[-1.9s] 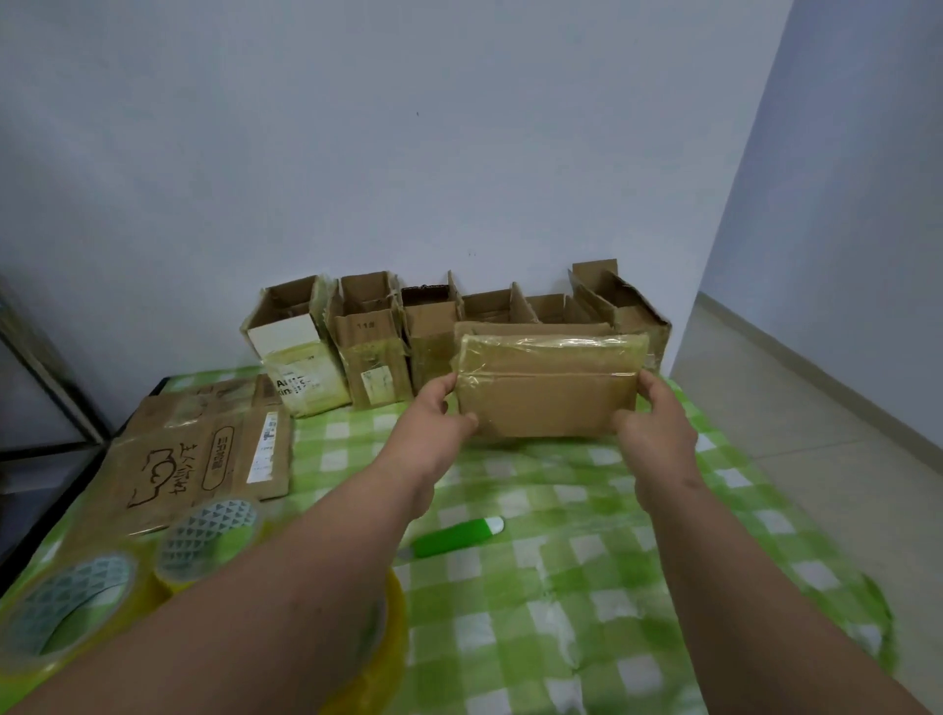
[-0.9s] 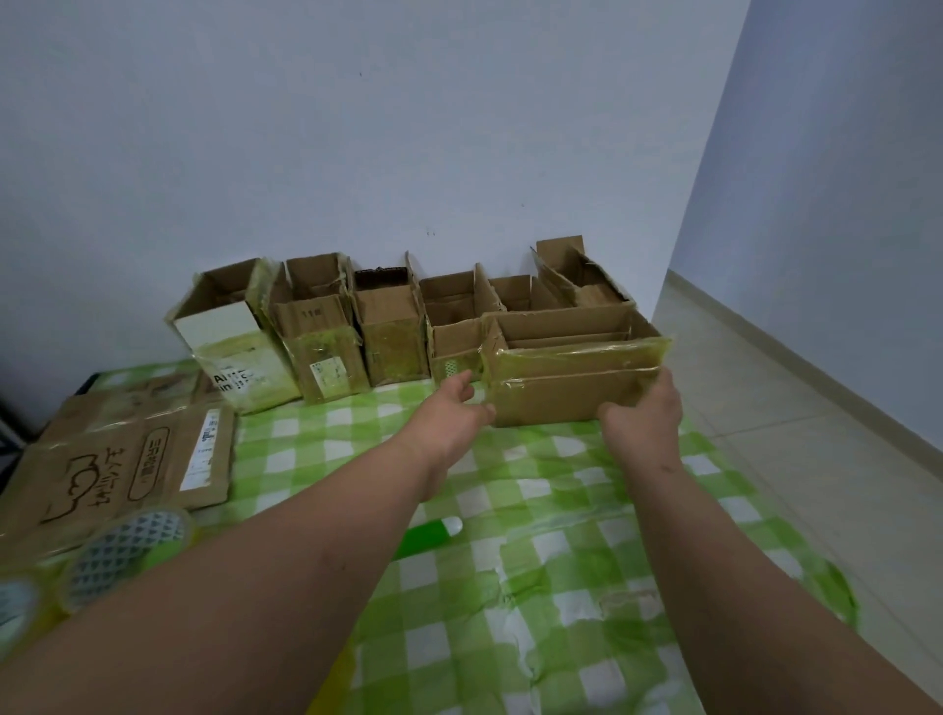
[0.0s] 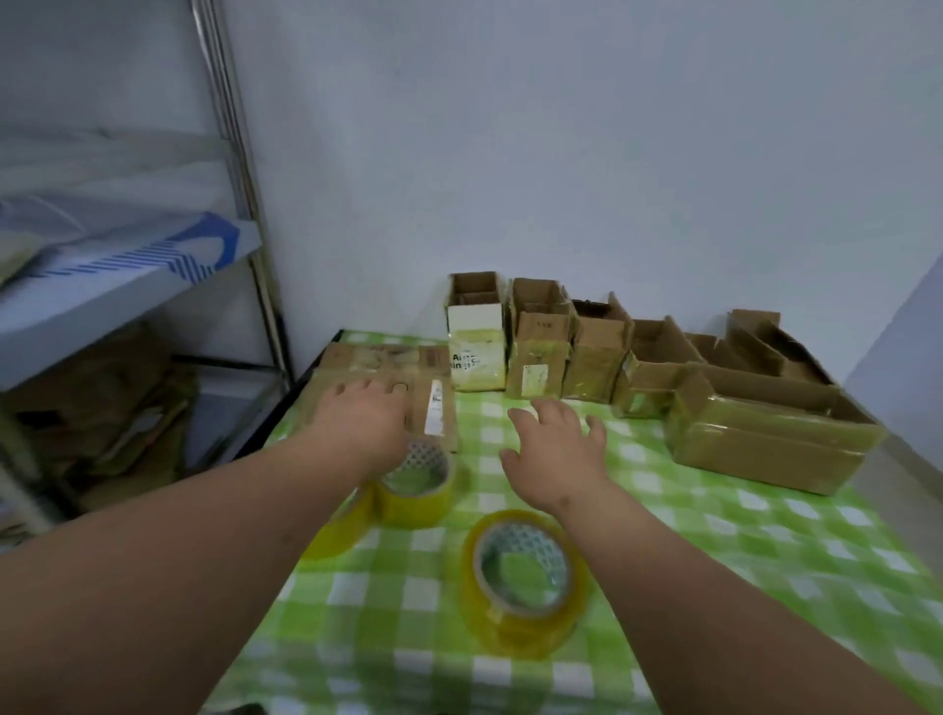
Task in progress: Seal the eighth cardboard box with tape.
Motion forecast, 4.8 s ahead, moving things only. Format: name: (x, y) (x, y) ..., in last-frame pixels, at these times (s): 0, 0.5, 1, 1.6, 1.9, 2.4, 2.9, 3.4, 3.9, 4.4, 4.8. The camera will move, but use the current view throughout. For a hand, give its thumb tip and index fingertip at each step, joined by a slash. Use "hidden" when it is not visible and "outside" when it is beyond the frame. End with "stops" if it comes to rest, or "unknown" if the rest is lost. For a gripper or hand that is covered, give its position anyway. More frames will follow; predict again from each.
printed cardboard box with white labels: (383, 391) (383, 391) (369, 384) (341, 375) (339, 327) (441, 314) (527, 332) (568, 368) (571, 400) (566, 402) (568, 408)
left hand: (408, 429)/(400, 400) (351, 425)/(353, 408) (361, 392)/(333, 389) (297, 400)/(295, 373) (289, 390)/(283, 357) (378, 348)/(360, 321) (419, 322)/(362, 280) (458, 307)/(462, 314) (492, 316)/(469, 310) (501, 309)/(494, 325) (524, 360)/(507, 357)
right hand: (503, 444)/(510, 407) (436, 426)/(442, 429) (431, 409)/(420, 402) (402, 374)/(402, 370) (381, 321)/(410, 320) (497, 375)/(516, 331) (633, 382)/(637, 321) (679, 393)/(695, 343) (648, 388)/(675, 350) (624, 407)/(645, 370) (625, 413)/(633, 389)

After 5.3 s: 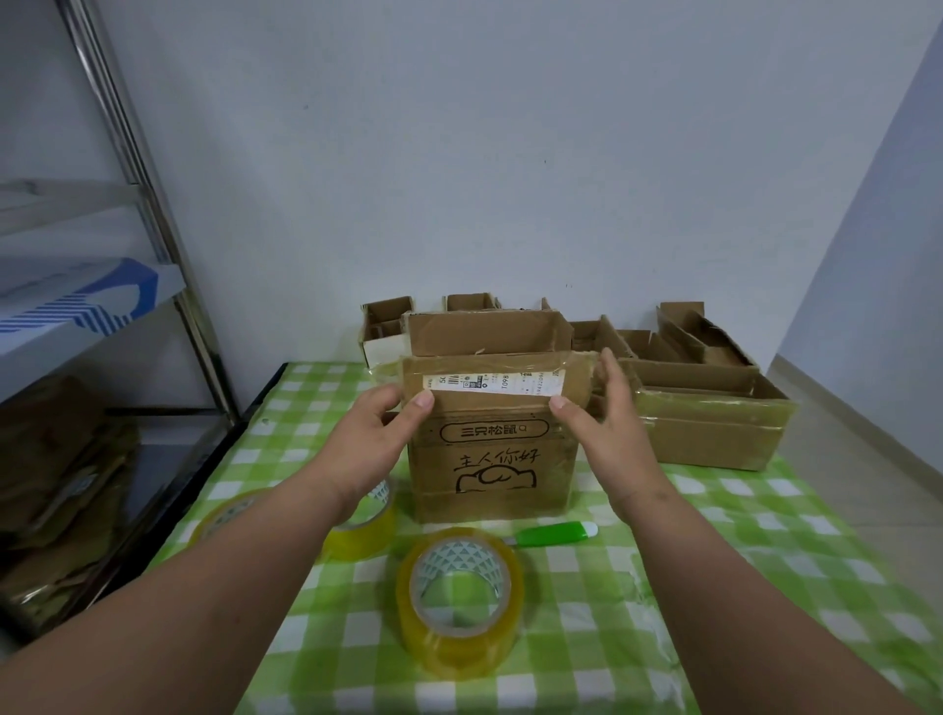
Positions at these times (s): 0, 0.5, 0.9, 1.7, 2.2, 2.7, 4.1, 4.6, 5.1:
printed cardboard box with white labels: (494, 419) (497, 422) (497, 424) (495, 422) (496, 424) (495, 439) (494, 444) (509, 460) (498, 465)
left hand: (429, 388)/(438, 392) (409, 362)/(428, 378) (423, 380)/(407, 341) (449, 373)/(416, 317) (467, 384)/(399, 305) (453, 379)/(429, 350) (464, 446)/(432, 363) (476, 453)/(441, 371) (460, 457)/(418, 358)
right hand: (544, 393)/(596, 346) (558, 386)/(557, 380) (555, 395)/(580, 349) (548, 390)/(539, 389) (537, 395)/(573, 332) (543, 391)/(549, 359) (539, 413)/(562, 364) (563, 415)/(581, 370) (550, 415)/(575, 369)

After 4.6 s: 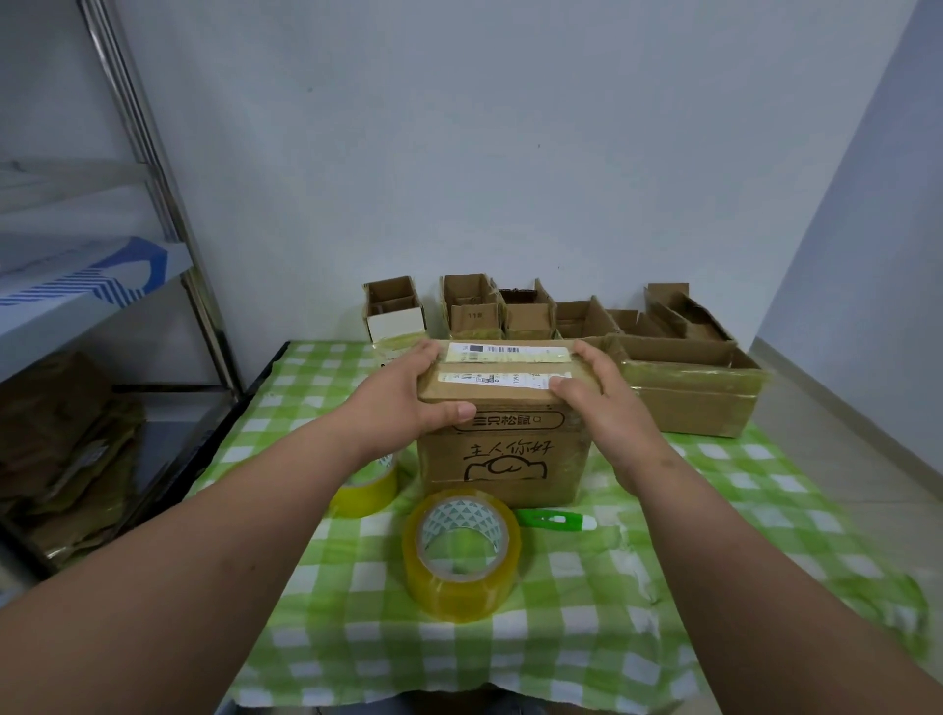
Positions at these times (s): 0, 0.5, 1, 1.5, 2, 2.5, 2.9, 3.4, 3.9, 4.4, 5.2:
large yellowish packing tape roll: (461, 553) (461, 553) (461, 553) (461, 553) (462, 543) (467, 523) (473, 522) (450, 517) (448, 521) (476, 505) (602, 311)
left hand: (473, 409)/(442, 338) (459, 412)/(421, 325) (440, 403)/(405, 322) (421, 504)/(431, 462) (394, 564)/(416, 490) (423, 553)/(423, 480) (412, 527)/(420, 480) (409, 480)/(405, 467) (397, 487)/(403, 495) (346, 427)/(357, 433) (378, 275)/(395, 279)
right hand: (553, 375)/(570, 337) (541, 375)/(565, 336) (568, 373)/(605, 340) (505, 511)/(514, 491) (458, 602)/(456, 559) (464, 572)/(469, 536) (438, 587)/(454, 569) (476, 607)/(466, 587) (472, 599)/(457, 585) (478, 523)/(482, 520) (596, 262)/(601, 273)

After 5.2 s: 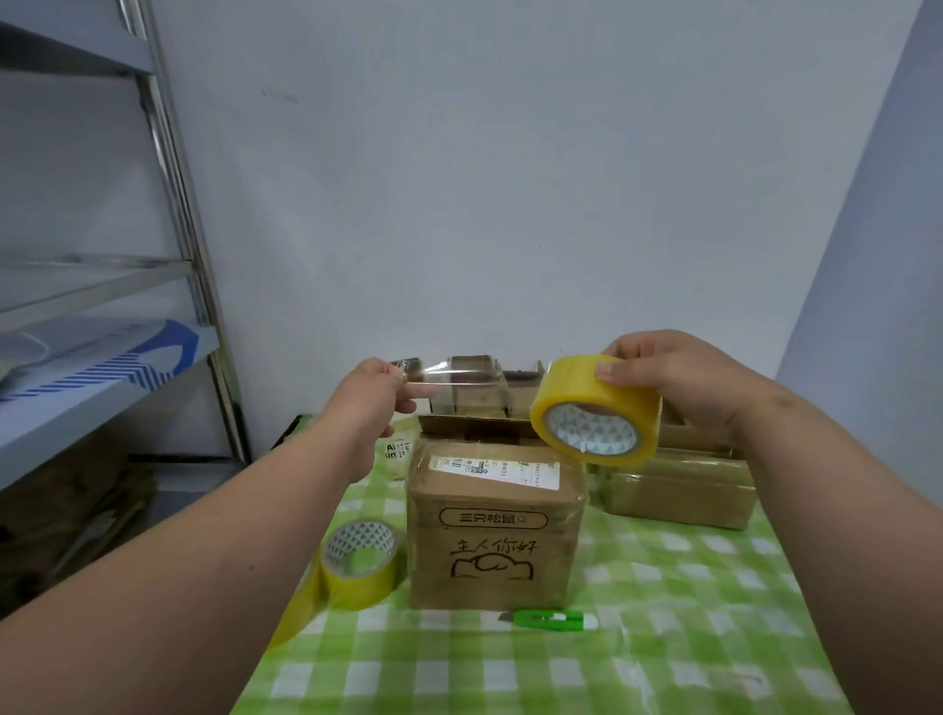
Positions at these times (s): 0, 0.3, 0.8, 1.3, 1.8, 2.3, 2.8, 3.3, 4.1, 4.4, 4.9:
large yellowish packing tape roll: (595, 410) (587, 424) (572, 420) (614, 431) (639, 467) (637, 475) (632, 486) (629, 493) (639, 489) stops
left hand: (388, 373)/(403, 377) (393, 408)/(406, 416) (386, 437)/(406, 437) (380, 450)/(406, 453) (379, 463)/(410, 460) (390, 452)/(401, 449) (402, 478)/(402, 473) (413, 479)/(424, 494) (516, 512)/(471, 435) (498, 515)/(467, 436) (501, 520)/(493, 456)
right hand: (584, 375)/(590, 381) (562, 373)/(573, 393) (607, 378)/(577, 395) (601, 365)/(604, 390) (598, 407)/(632, 430) (596, 413)/(621, 443) (601, 423)/(611, 444) (606, 425)/(604, 433) (493, 467)/(490, 446) (508, 488)/(519, 446) (501, 509)/(511, 451)

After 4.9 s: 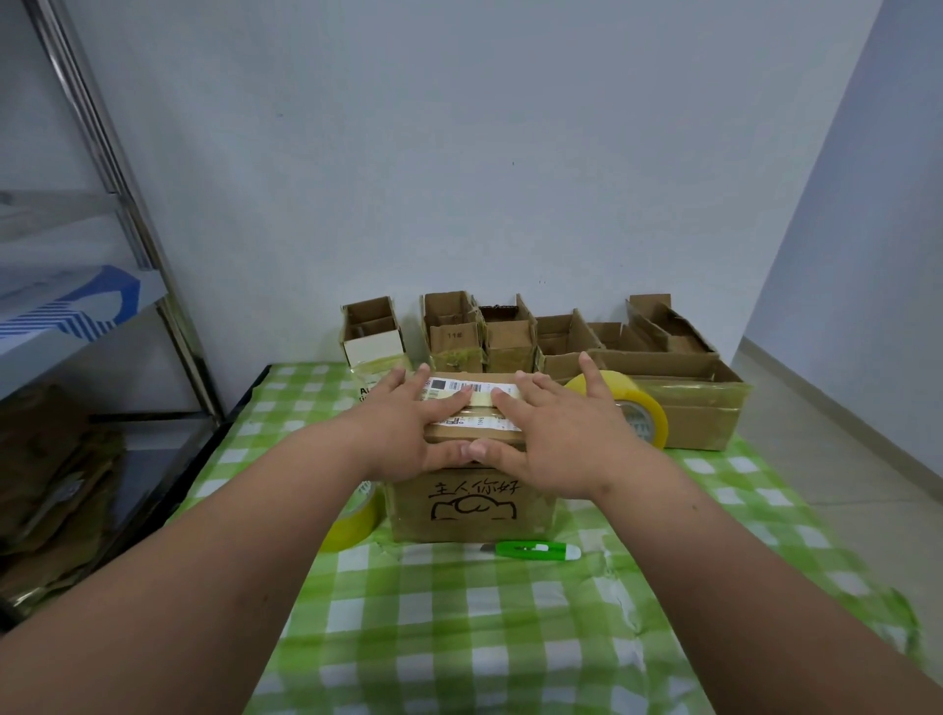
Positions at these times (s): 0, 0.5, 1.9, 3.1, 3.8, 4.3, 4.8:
printed cardboard box with white labels: (473, 458) (473, 458) (442, 410) (449, 425) stops
large yellowish packing tape roll: (622, 413) (622, 413) (458, 486) (452, 550) (451, 540) stops
left hand: (477, 451)/(469, 389) (467, 448)/(476, 393) (403, 426)/(433, 375) (445, 428)/(447, 381) (459, 429)/(454, 384) (445, 424)/(452, 383) (443, 437)/(446, 377)
right hand: (475, 439)/(488, 383) (531, 385)/(533, 392) (465, 483)/(473, 435) (459, 546)/(453, 573) (516, 459)/(528, 425) (471, 429)/(478, 385) (488, 430)/(484, 381)

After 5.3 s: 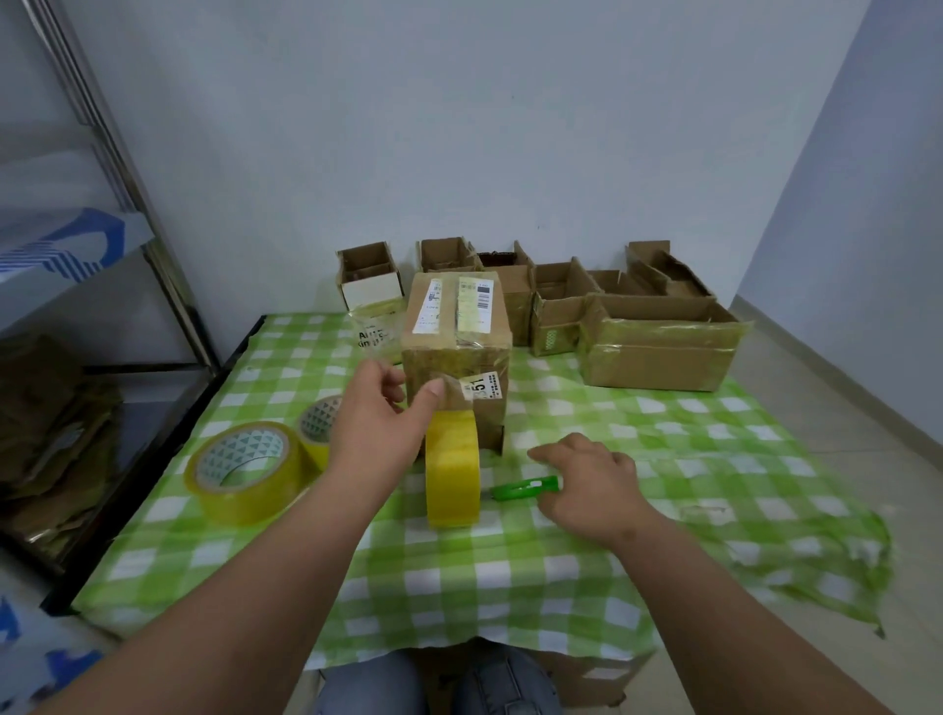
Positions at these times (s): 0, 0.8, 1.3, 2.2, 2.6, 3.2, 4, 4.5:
large yellowish packing tape roll: (452, 469) (453, 467) (452, 468) (451, 465) (418, 465) (428, 465) (434, 447) (465, 456)
green utility knife: (526, 488) (471, 395) (447, 386) (536, 453) (539, 469) (539, 469) (539, 469) hidden
left hand: (437, 379)/(405, 379) (462, 422)/(443, 399) (467, 417)/(449, 402) (459, 418)/(447, 405) (415, 380)/(411, 403) (428, 383)/(419, 405) (406, 367)/(410, 386) (378, 339)/(376, 338)
right hand: (539, 489)/(525, 447) (495, 394)/(483, 384) (472, 383)/(470, 380) (560, 446)/(563, 453) (471, 367)/(517, 307) (461, 379)/(483, 309) (426, 456)/(446, 473) (456, 399)/(475, 435)

